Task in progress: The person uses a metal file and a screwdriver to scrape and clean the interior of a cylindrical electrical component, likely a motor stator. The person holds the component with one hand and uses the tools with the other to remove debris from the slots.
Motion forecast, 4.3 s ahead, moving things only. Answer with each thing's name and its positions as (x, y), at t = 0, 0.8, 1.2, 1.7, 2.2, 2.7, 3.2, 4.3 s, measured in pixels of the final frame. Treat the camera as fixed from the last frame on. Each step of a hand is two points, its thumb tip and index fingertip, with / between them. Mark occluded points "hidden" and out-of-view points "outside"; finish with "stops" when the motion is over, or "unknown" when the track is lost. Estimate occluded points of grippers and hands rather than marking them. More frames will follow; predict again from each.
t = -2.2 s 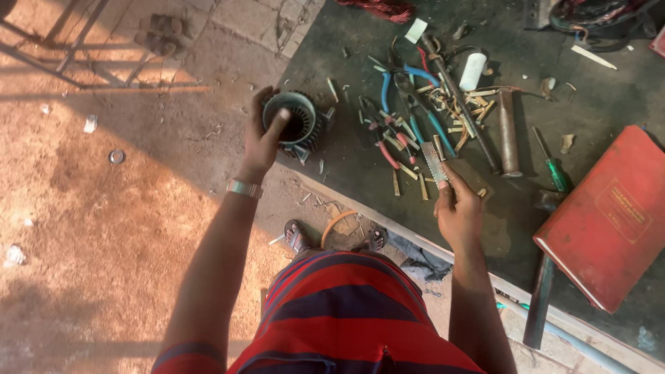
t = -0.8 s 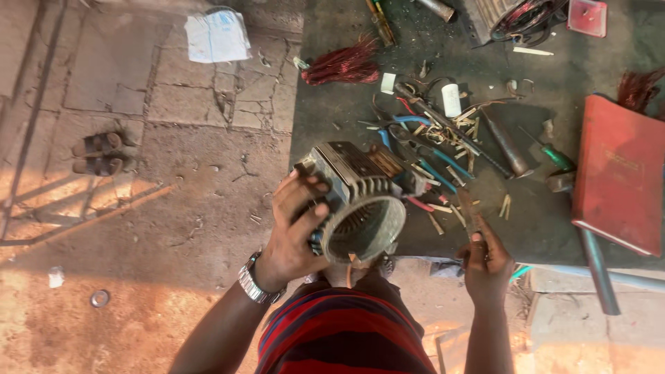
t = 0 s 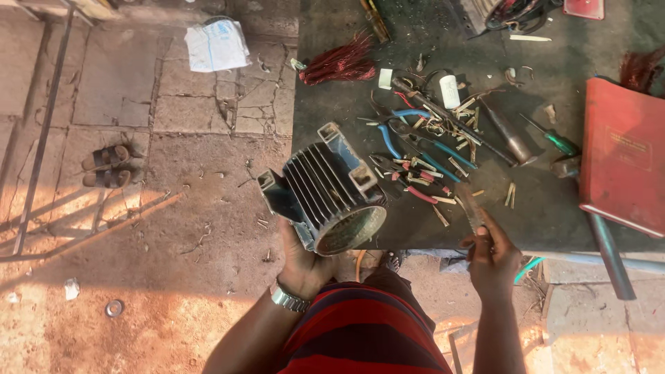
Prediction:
finned motor stator housing: (324, 191) (391, 207) (402, 216) (389, 193) (395, 203) (392, 194) (371, 193) (372, 194)
flat metal file: (472, 210) (489, 180) (415, 145) (419, 135) (522, 119) stops
green-handled screwdriver: (552, 136) (552, 136) (552, 136) (552, 136) (552, 136) (550, 122) (455, 184) (405, 196)
left hand: (282, 219)/(329, 196) (361, 205)/(390, 195) (375, 204)/(402, 198) (410, 228)/(358, 167) (428, 216)/(373, 191) (392, 233)/(359, 167) (368, 240)/(343, 171) (376, 236)/(365, 148)
right hand: (480, 229)/(480, 209) (498, 189)/(501, 167) (457, 164)/(433, 162) (465, 169)/(453, 152) (564, 145)/(563, 126) (540, 133)/(546, 121) (456, 186)/(478, 166) (443, 196)/(431, 208)

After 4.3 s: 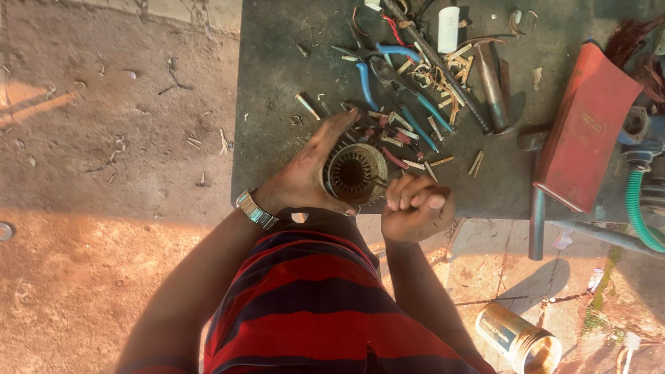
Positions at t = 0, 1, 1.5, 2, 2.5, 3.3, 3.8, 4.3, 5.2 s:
green-handled screwdriver: (400, 191) (397, 182) (393, 160) (405, 189) (404, 191) (408, 160) (413, 191) (401, 188) (461, 223)
left hand: (352, 219)/(353, 110) (353, 215)/(353, 110) (359, 212)/(353, 108) (359, 212)/(353, 109) (359, 215)/(353, 110) (362, 214)/(359, 111) (363, 213)/(359, 111) (364, 214)/(358, 109) (348, 199)/(403, 157)
right hand: (441, 197)/(421, 200) (437, 194)/(412, 199) (436, 126)/(420, 151) (460, 196)/(439, 204) (441, 201)/(430, 205) (466, 112)/(447, 137) (469, 191)/(451, 194) (444, 203)/(432, 208) (522, 220)/(499, 199)

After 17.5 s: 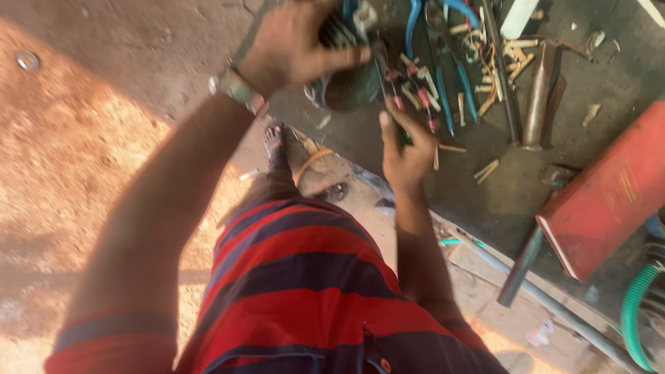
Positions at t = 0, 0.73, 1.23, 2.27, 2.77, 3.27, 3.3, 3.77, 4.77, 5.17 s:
green-handled screwdriver: (393, 112) (378, 125) (390, 117) (375, 127) (367, 121) (372, 126) (372, 126) (383, 128) (396, 125) (387, 119)
left hand: (366, 62)/outside (369, 71)/(353, 1) (368, 80)/(366, 9) unknown
right hand: (386, 118)/(390, 101) (373, 130)/(376, 114) (388, 126)/(386, 112) (371, 131)/(375, 114) (361, 127)/(366, 109) (364, 132)/(369, 114) (364, 132)/(368, 115) (373, 130)/(379, 113) (392, 130)/(410, 135) (382, 128)/(394, 133)

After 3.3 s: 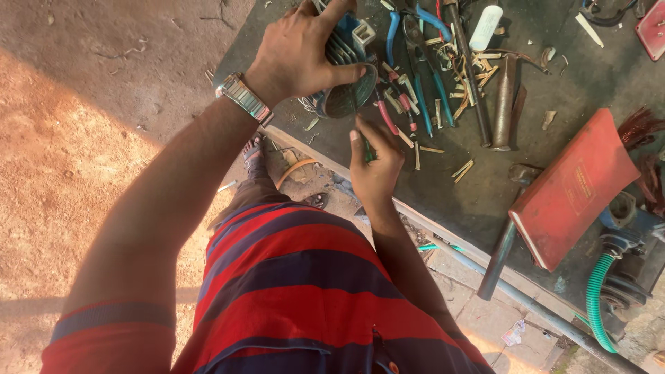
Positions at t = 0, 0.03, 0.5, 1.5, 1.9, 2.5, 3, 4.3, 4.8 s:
finned motor stator housing: (340, 64) (339, 64) (344, 65) (343, 72) (343, 72) (343, 74) (344, 75) (334, 72) (326, 70)
green-handled screwdriver: (362, 127) (361, 127) (371, 129) (384, 125) (376, 120) (377, 118) (373, 122) (395, 130) (375, 129)
left hand: (358, 74)/(348, 7) (358, 74)/(349, 8) (370, 80)/(363, 15) (368, 58)/(338, 9) (368, 61)/(340, 6) (372, 64)/(343, 9) (372, 65)/(341, 14) (350, 58)/outside (341, 49)/(326, 16)
right hand: (354, 132)/(358, 116) (354, 132)/(357, 117) (362, 131)/(367, 115) (380, 130)/(397, 134) (371, 128)/(383, 132) (372, 127)/(385, 131) (367, 131)/(379, 133) (405, 132)/(415, 126) (373, 138)/(380, 140)

